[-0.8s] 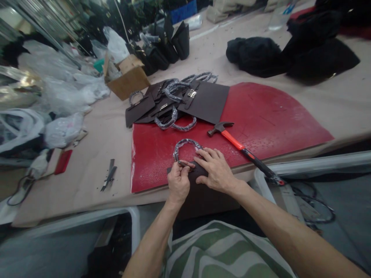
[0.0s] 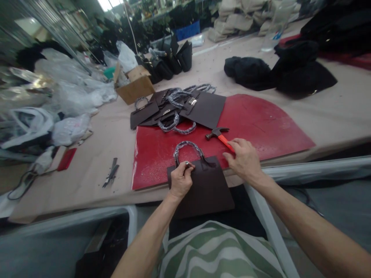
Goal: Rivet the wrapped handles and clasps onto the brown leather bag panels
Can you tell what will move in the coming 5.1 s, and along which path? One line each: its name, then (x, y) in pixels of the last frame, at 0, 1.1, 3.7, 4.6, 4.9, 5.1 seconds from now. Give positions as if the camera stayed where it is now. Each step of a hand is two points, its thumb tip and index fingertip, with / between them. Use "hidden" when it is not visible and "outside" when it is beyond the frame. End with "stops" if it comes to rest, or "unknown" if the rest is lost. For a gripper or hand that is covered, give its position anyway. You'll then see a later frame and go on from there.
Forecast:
claw hammer with orange and black handle: (231, 148) (302, 115) (240, 148) stops
brown leather bag panel with wrapped handle: (144, 115) (144, 115) (144, 115) (144, 111) (130, 98) (122, 120)
right hand: (225, 154)/(226, 145) (253, 156)/(248, 168) (198, 158)/(198, 148) unknown

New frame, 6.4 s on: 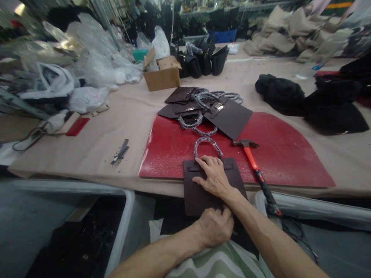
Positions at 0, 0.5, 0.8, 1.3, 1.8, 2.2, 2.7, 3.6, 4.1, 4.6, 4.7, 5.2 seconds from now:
metal punch with white-wrapped shaft: (119, 152) (119, 152) (119, 152) (119, 152) (119, 152) (119, 152) (119, 152) (122, 146) (124, 146) (120, 149) (118, 146) (169, 162)
flat dark metal chisel: (122, 153) (122, 153) (122, 153) (122, 153) (122, 153) (122, 153) (122, 153) (124, 149) (130, 155) stops
left hand: (231, 223)/(229, 217) (226, 223)/(225, 218) (221, 218)/(224, 214) (187, 187)/(184, 185) (187, 186)/(186, 186) (188, 184)/(185, 188) (141, 171)/(148, 177) (124, 151)/(118, 153) (126, 148)/(123, 150) (124, 151)/(120, 153) (124, 149)/(121, 152) (178, 167)/(175, 163)
right hand: (194, 177)/(196, 159) (191, 184)/(193, 163) stops

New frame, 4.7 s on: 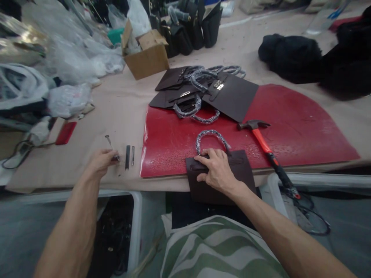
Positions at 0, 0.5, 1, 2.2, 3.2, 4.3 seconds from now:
metal punch with white-wrapped shaft: (112, 149) (170, 160) (175, 164) (176, 166) stops
left hand: (120, 151)/(118, 155) (181, 164)/(178, 160) (185, 165)/(184, 161) (187, 167)/(185, 163) stops
right hand: (198, 177)/(195, 158) (197, 178)/(195, 158) (198, 178)/(196, 158) (199, 175)/(196, 159) (200, 173)/(198, 154) (202, 166)/(201, 164)

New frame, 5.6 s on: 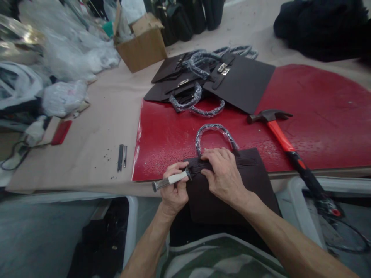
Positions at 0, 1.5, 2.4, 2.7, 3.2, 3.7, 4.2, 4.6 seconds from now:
claw hammer with orange and black handle: (288, 148) (288, 148) outside (327, 207) (294, 175) (314, 150) stops
brown leather bag panel with wrapped handle: (231, 188) (230, 191) (230, 191) (230, 191) (230, 191) (230, 191) (225, 190) (221, 185)
metal punch with white-wrapped shaft: (172, 180) (184, 168) (191, 160) (192, 161) (191, 160) (188, 165) (185, 171) (173, 164)
left hand: (186, 176)/(183, 173) (192, 170)/(194, 168) (193, 170)/(198, 167) (194, 170)/(198, 167) (194, 170)/(198, 167) (193, 171)/(198, 165) (193, 173)/(196, 170) (190, 167)/(190, 164)
right hand: (204, 168)/(201, 162) (214, 169)/(207, 157) outside/(359, 175) unknown

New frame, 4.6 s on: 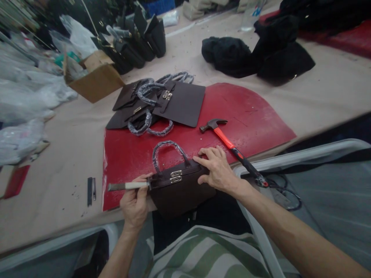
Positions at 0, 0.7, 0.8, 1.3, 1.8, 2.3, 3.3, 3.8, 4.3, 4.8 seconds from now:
claw hammer with orange and black handle: (232, 148) (232, 148) (232, 148) (232, 148) (232, 148) (232, 148) (232, 150) (325, 147) (257, 189) (229, 137)
metal punch with white-wrapped shaft: (129, 186) (182, 158) (183, 156) (184, 164) (185, 162) (187, 161) (196, 172) (194, 170) (190, 173) (190, 171)
left hand: (146, 184)/(147, 181) (187, 164)/(189, 160) (188, 164)/(189, 159) (189, 169)/(190, 165) (189, 167)/(191, 163) (190, 166)/(192, 164) (197, 169)/(199, 164) stops
right hand: (198, 179)/(193, 159) (197, 179)/(194, 158) (197, 179)/(193, 158) (198, 181)/(194, 158) (198, 180)/(194, 158) (197, 180)/(194, 158) (236, 157)/(237, 157) (289, 172)/(291, 183) (271, 195)/(282, 204) (228, 146)/(229, 141)

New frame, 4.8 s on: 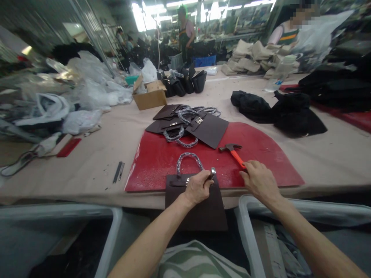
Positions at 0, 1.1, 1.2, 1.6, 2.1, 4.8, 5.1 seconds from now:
brown leather bag panel with wrapped handle: (195, 202) (195, 202) (195, 202) (195, 202) (193, 202) (188, 199) (188, 199)
metal punch with white-wrapped shaft: (212, 174) (101, 171) (100, 171) (100, 175) stops
flat dark metal chisel: (117, 172) (117, 172) (117, 172) (117, 172) (117, 172) hidden (129, 166)
left hand: (210, 181)/(213, 180) (99, 176)/(98, 181) (103, 174)/(100, 180) (176, 184)/(177, 182) (171, 182)/(171, 186) unknown
right hand: (241, 171)/(241, 168) (205, 181)/(204, 171) (205, 182)/(203, 171) (204, 182)/(204, 177) (207, 176)/(209, 179) (187, 192)/(189, 175) (187, 191)/(189, 176)

